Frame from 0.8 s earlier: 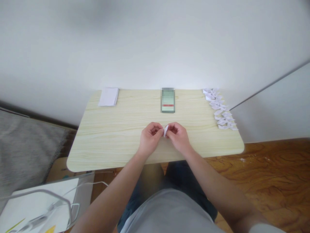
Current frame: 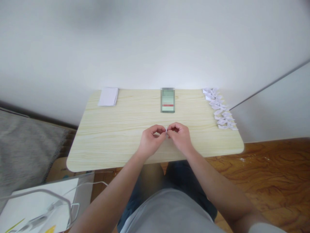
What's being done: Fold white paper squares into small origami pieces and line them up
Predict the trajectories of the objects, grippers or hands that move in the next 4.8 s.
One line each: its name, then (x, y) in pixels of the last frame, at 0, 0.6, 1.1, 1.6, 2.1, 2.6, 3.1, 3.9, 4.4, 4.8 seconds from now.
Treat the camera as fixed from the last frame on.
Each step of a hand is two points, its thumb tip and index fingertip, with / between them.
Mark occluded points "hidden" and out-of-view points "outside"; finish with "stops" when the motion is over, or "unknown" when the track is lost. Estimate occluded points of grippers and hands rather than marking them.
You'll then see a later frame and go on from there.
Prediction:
small white origami boat: (167, 133) (166, 132) (164, 132) (164, 129) (166, 108) (165, 76) (165, 68) (165, 75) (167, 81) (166, 79)
left hand: (165, 134)/(166, 132) (166, 134)/(165, 133) (166, 133)/(164, 132) (164, 132)/(165, 128) (163, 111)/(167, 108) (162, 78)/(163, 76) (162, 70)/(163, 69) (162, 78)/(164, 77) (163, 83)/(163, 84) (164, 80)/(166, 80)
right hand: (169, 132)/(168, 132) (168, 132)/(166, 132) (166, 131)/(166, 131) (165, 130)/(164, 125) (164, 108)/(164, 106) (167, 76)/(164, 72) (169, 68)/(163, 63) (168, 76)/(166, 72) (170, 82)/(168, 81) (169, 80)/(167, 78)

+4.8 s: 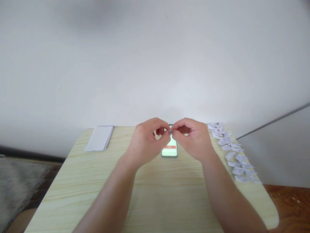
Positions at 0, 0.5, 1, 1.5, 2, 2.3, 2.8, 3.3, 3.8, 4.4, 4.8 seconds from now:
small white origami boat: (170, 131) (170, 130) (169, 125) (168, 126) (170, 131) (170, 129) (170, 130) (178, 173) outside outside (200, 211)
left hand: (168, 133)/(170, 133) (166, 129)/(167, 131) (161, 124)/(163, 124) (161, 124)/(161, 123) (167, 136)/(167, 135) (167, 135)/(165, 129) (169, 133)/(168, 138) (171, 167)/(170, 172) (170, 215)/(168, 211) (179, 219)/(178, 210) (187, 207)/(186, 199)
right hand: (175, 132)/(172, 131) (174, 128)/(175, 128) (173, 133)/(170, 123) (171, 136)/(169, 132) (174, 135)/(173, 133) (174, 133)/(176, 125) (175, 132)/(175, 131) (177, 168)/(175, 171) (186, 217)/(179, 220) (203, 214)/(201, 206) (199, 176)/(198, 173)

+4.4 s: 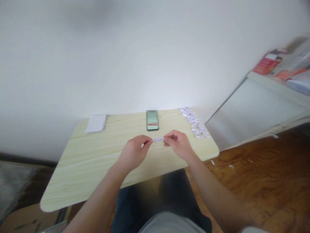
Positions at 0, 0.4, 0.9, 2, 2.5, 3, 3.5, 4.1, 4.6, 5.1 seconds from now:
small white origami boat: (158, 139) (165, 142) (177, 109) stops
left hand: (152, 142)/(153, 143) (159, 144)/(160, 144) (105, 130)/(102, 128) (95, 133)/(93, 130) (99, 132)/(97, 130) (99, 132)/(98, 129) (98, 132)/(98, 129) (98, 132)/(99, 130) (100, 132)/(99, 129) (97, 128)/(96, 128)
right hand: (164, 139)/(165, 139) (169, 134)/(169, 134) (179, 106)/(181, 106) (149, 135)/(150, 137) (148, 138)/(149, 140) stops

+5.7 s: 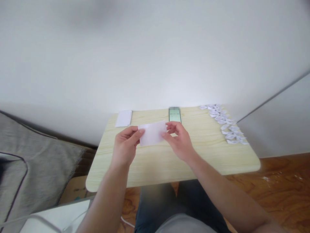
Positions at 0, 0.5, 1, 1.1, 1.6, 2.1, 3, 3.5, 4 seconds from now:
white paper sheet: (153, 133) (165, 144) (163, 155) (163, 155) (162, 154) (159, 149) (160, 110) (176, 91) (182, 94)
white paper sheet: hidden hidden hidden hidden (167, 153) (165, 152) (158, 144) stops
left hand: (143, 131)/(141, 131) (160, 145)/(155, 132) (172, 157)/(170, 155) (171, 156)/(171, 156) (166, 154)/(169, 154) (161, 150)/(163, 149) (161, 112)/(161, 117) (175, 94)/(171, 88) (181, 104)/(175, 108)
right hand: (163, 135)/(166, 128) (171, 145)/(176, 144) (162, 170)/(175, 161) (161, 171)/(177, 162) (161, 170)/(178, 160) (163, 152)/(163, 149) (169, 114)/(167, 109) (181, 86)/(181, 84) (188, 82)/(185, 86)

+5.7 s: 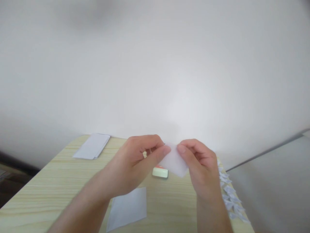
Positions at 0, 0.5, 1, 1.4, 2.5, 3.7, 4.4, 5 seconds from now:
white paper sheet: (174, 159) (178, 149) (174, 145) (175, 144) (175, 143) (178, 147) (178, 154) (180, 151)
left hand: (168, 148)/(154, 163) (174, 148)/(172, 156) (170, 143)/(169, 145) (170, 141)/(169, 142) (170, 140)/(167, 140) (172, 150)/(169, 157) (168, 158)/(161, 165) (170, 154)/(161, 163)
right hand: (181, 146)/(178, 151) (189, 140)/(186, 144) (185, 141)/(181, 140) (186, 140)/(182, 139) (182, 144)/(181, 140) (187, 135)/(184, 140) (179, 143)/(178, 143) (180, 142)/(180, 139)

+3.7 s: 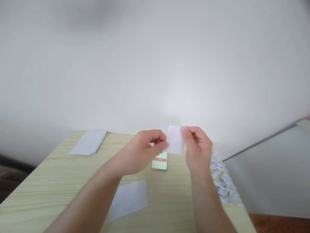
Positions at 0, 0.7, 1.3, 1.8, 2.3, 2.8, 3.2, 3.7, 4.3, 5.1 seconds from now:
white paper sheet: (175, 140) (174, 147) (176, 144) (170, 137) (170, 141) (170, 141) (174, 133) (172, 137) (173, 139) (173, 143)
left hand: (169, 143)/(166, 150) (164, 151)/(158, 159) (167, 147)/(158, 157) (164, 134)/(162, 137) (161, 134)/(163, 134) (160, 133)/(164, 134) (170, 140)/(170, 139) (168, 138)/(168, 141) (169, 138)/(170, 142) (169, 139)/(168, 145)
right hand: (184, 128)/(181, 133) (175, 136)/(175, 136) (176, 135)/(176, 133) (173, 138)/(172, 141) (175, 138)/(173, 134) (178, 139)/(173, 137) (178, 135)/(181, 126) (176, 135)/(176, 132) stops

